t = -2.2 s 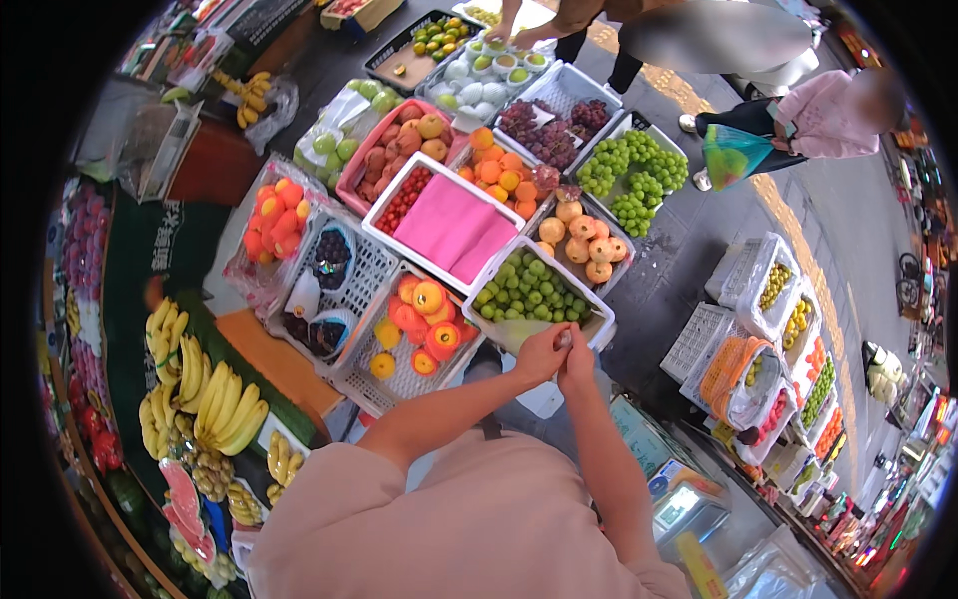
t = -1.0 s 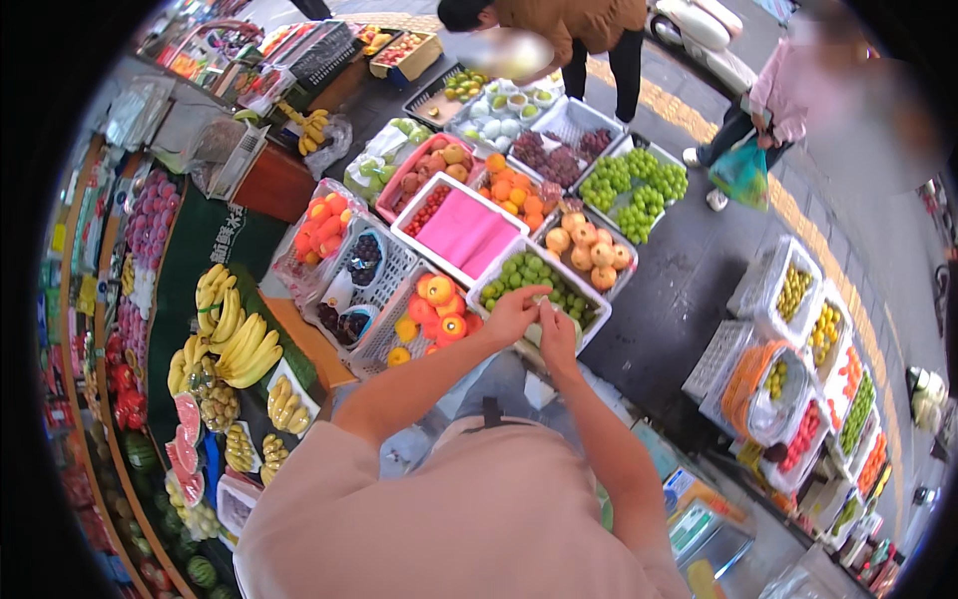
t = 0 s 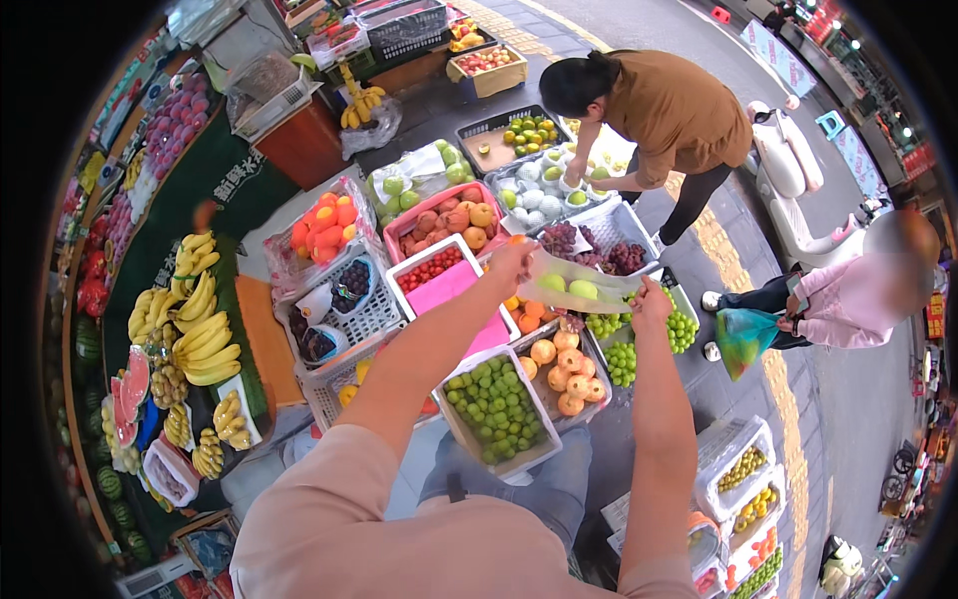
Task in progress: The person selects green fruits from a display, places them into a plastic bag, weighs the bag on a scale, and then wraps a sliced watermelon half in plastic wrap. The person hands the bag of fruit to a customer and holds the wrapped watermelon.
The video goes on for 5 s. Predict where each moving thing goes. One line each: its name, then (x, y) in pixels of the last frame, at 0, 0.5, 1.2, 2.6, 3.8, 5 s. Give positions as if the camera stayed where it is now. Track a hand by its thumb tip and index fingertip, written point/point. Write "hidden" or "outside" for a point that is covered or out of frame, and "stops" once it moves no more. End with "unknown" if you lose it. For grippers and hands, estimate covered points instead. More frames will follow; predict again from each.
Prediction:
clear plastic bag of green fruits: (576, 286) (585, 266) (591, 277) (581, 283) (579, 288) (575, 297)
left hand: (532, 245)/(538, 248) (549, 224)/(545, 229) (556, 232)/(558, 235) (552, 235)/(548, 241) stops

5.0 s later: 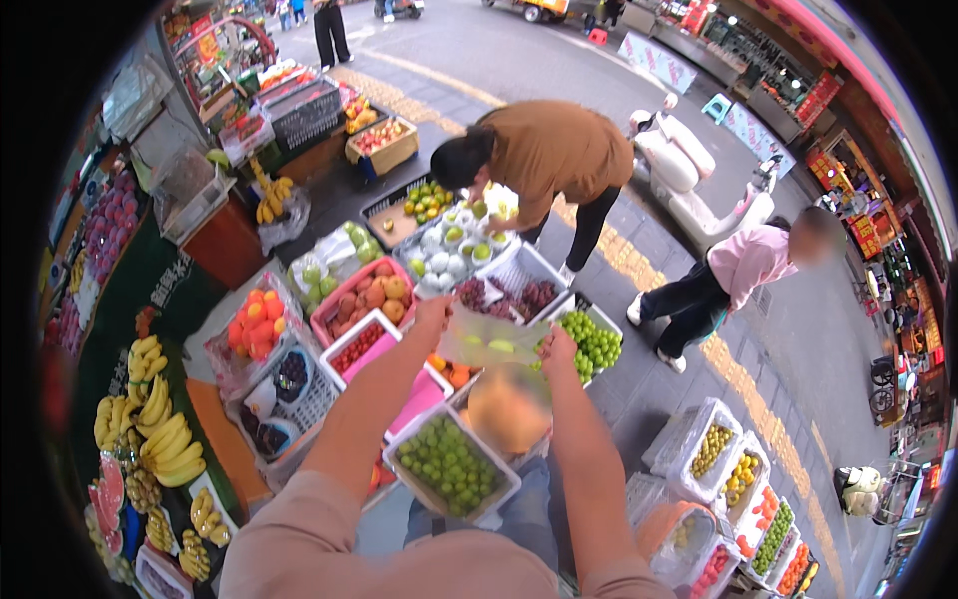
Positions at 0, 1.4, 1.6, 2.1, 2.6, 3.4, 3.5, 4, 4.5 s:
clear plastic bag of green fruits: (493, 341) (487, 344) (489, 344) (491, 347) (486, 369) (480, 392) (483, 374) (522, 289) (552, 297)
left hand: (455, 295)/(459, 300) (450, 302)/(449, 305) (450, 303)/(450, 306) (444, 307)/(452, 308) (433, 339)/(440, 341) (414, 351)/(425, 350) (419, 330)/(425, 332) (466, 242)/(475, 242) (499, 233)/(507, 235)
right hand: (557, 324)/(554, 324) (551, 328)/(545, 325) (553, 329)/(547, 325) (555, 329)/(549, 325) (552, 360)/(543, 354) (558, 370)/(548, 362) (565, 348)/(554, 340) (601, 285)/(594, 278) (629, 284)/(623, 278)

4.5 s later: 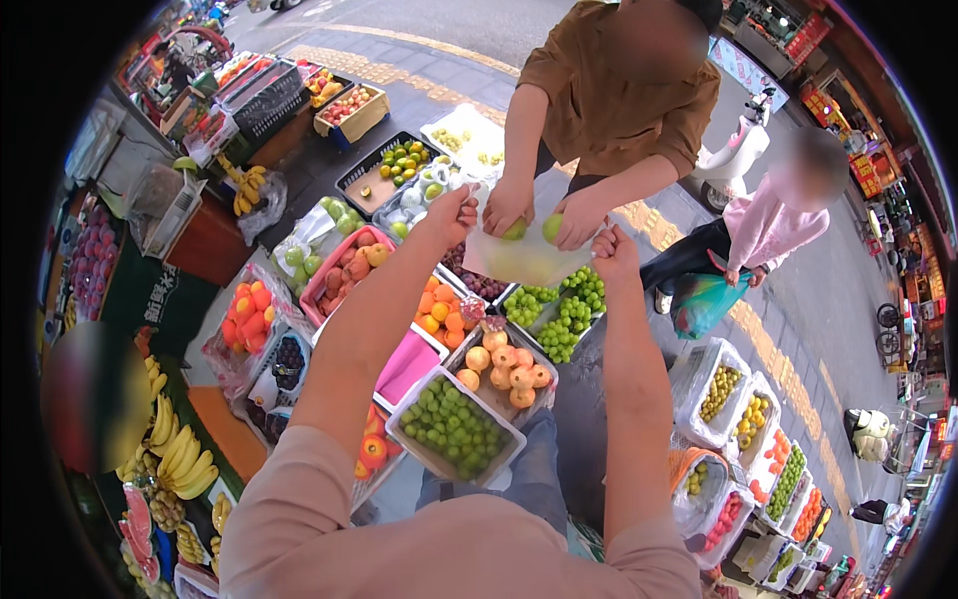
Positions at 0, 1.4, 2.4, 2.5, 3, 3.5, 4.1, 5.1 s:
clear plastic bag of green fruits: (531, 247) (468, 379) (574, 540) (587, 554) outside outside outside outside
left hand: (465, 187)/(475, 188) (506, 394)/(501, 397) (610, 598)/(622, 593) outside outside outside outside outside
right hand: (614, 225)/(607, 219) (513, 387)/(499, 391) outside outside outside outside outside outside

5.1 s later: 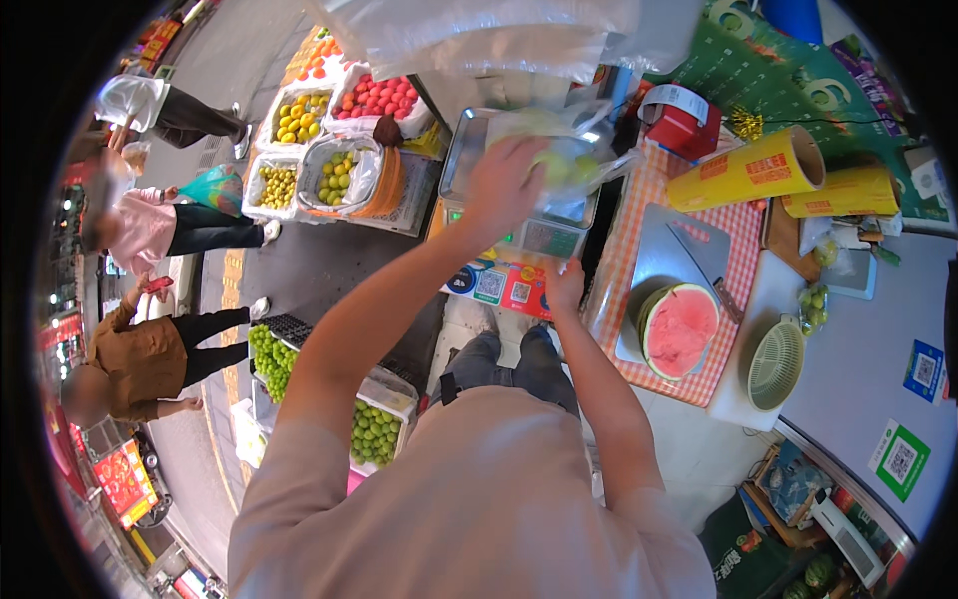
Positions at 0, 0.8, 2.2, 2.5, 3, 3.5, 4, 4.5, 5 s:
clear plastic bag of green fruits: (560, 159) (549, 152) (549, 152) (536, 147) (467, 180) (337, 305) (323, 357) (292, 322) (279, 277)
left hand: (539, 172)/(542, 150) (394, 415)/(396, 415) (427, 379)/(429, 378) (426, 407)/(431, 408) (413, 412)/(406, 409) (377, 420)/(380, 420) (300, 380)/(310, 373) (265, 341)/(273, 327) (251, 304)/(255, 298)
right hand: (548, 260)/(574, 256) (539, 227)/(595, 245) (632, 142)/(645, 147) (601, 87)/(608, 85) (436, 70)/(441, 50) (294, 258)/(298, 249) (273, 373)/(276, 367) (262, 293)/(267, 286) (299, 188)/(301, 182)

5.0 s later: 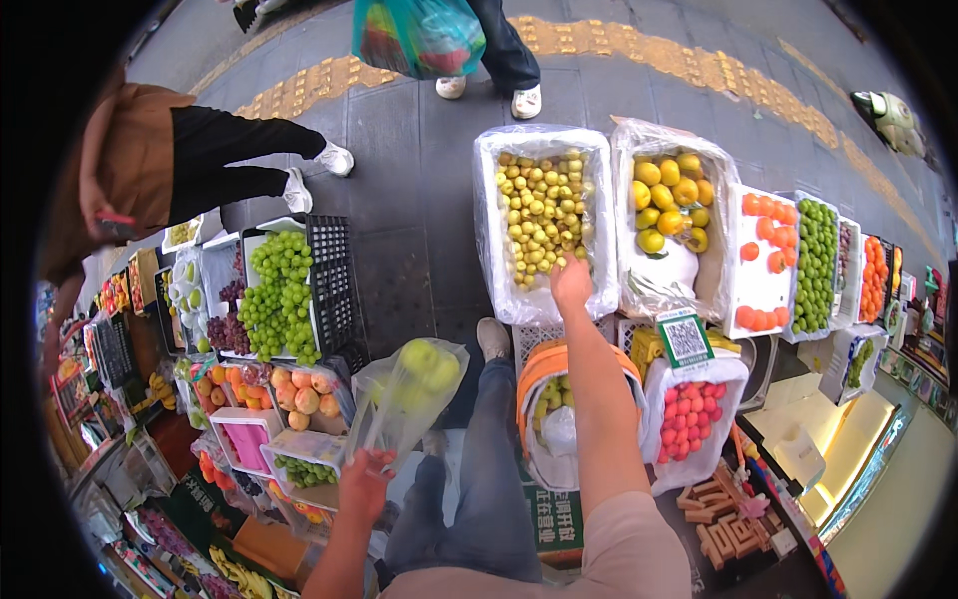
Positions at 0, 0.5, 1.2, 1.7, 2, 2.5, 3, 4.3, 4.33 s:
clear plastic bag of green fruits: (410, 389) (430, 371) (413, 358) (371, 401) (347, 489) (341, 545) (321, 557) (302, 509) (302, 509)
handful of small yellow-green fruits: hidden (556, 218) (529, 266) (383, 462) (375, 526) (412, 552) (350, 576) hidden hidden
left hand: (357, 453)/(371, 455) (379, 431)/(392, 438) (354, 420)/(370, 416) (324, 486)/(341, 477) (307, 544)/(320, 536) (304, 565)/(311, 555) (265, 580)/(280, 575) (317, 529)/(316, 516) (319, 534)/(317, 521)
right hand: (556, 267)/(565, 257) (544, 227)/(557, 213) (530, 250)/(523, 253) (370, 448)/(362, 428) (360, 512)/(354, 507) (413, 544)/(400, 545) (335, 571)/(325, 563) (288, 557)/(286, 524) (288, 553)/(285, 520)

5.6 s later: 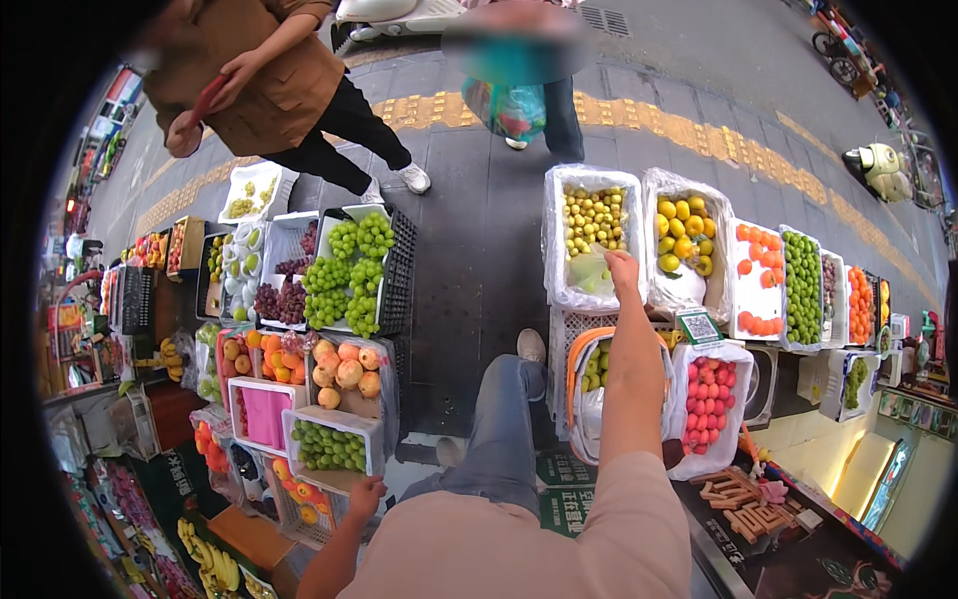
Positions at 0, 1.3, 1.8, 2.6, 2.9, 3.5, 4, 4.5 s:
clear plastic bag of green fruits: (593, 274) (571, 191) (564, 163) (564, 123) (564, 123) (564, 123) hidden hidden
left hand: (379, 485)/(380, 479) (382, 486)/(385, 482) (387, 504)/(391, 501) (344, 502)/(343, 488) (367, 498)/(368, 494) (410, 506)/(415, 496) (448, 588)/(453, 579) outside
right hand: (607, 251)/(606, 251) (603, 112)/(598, 121) (570, 111)/(571, 116) (639, 411)/(643, 412) (635, 439)/(638, 444) outside outside outside

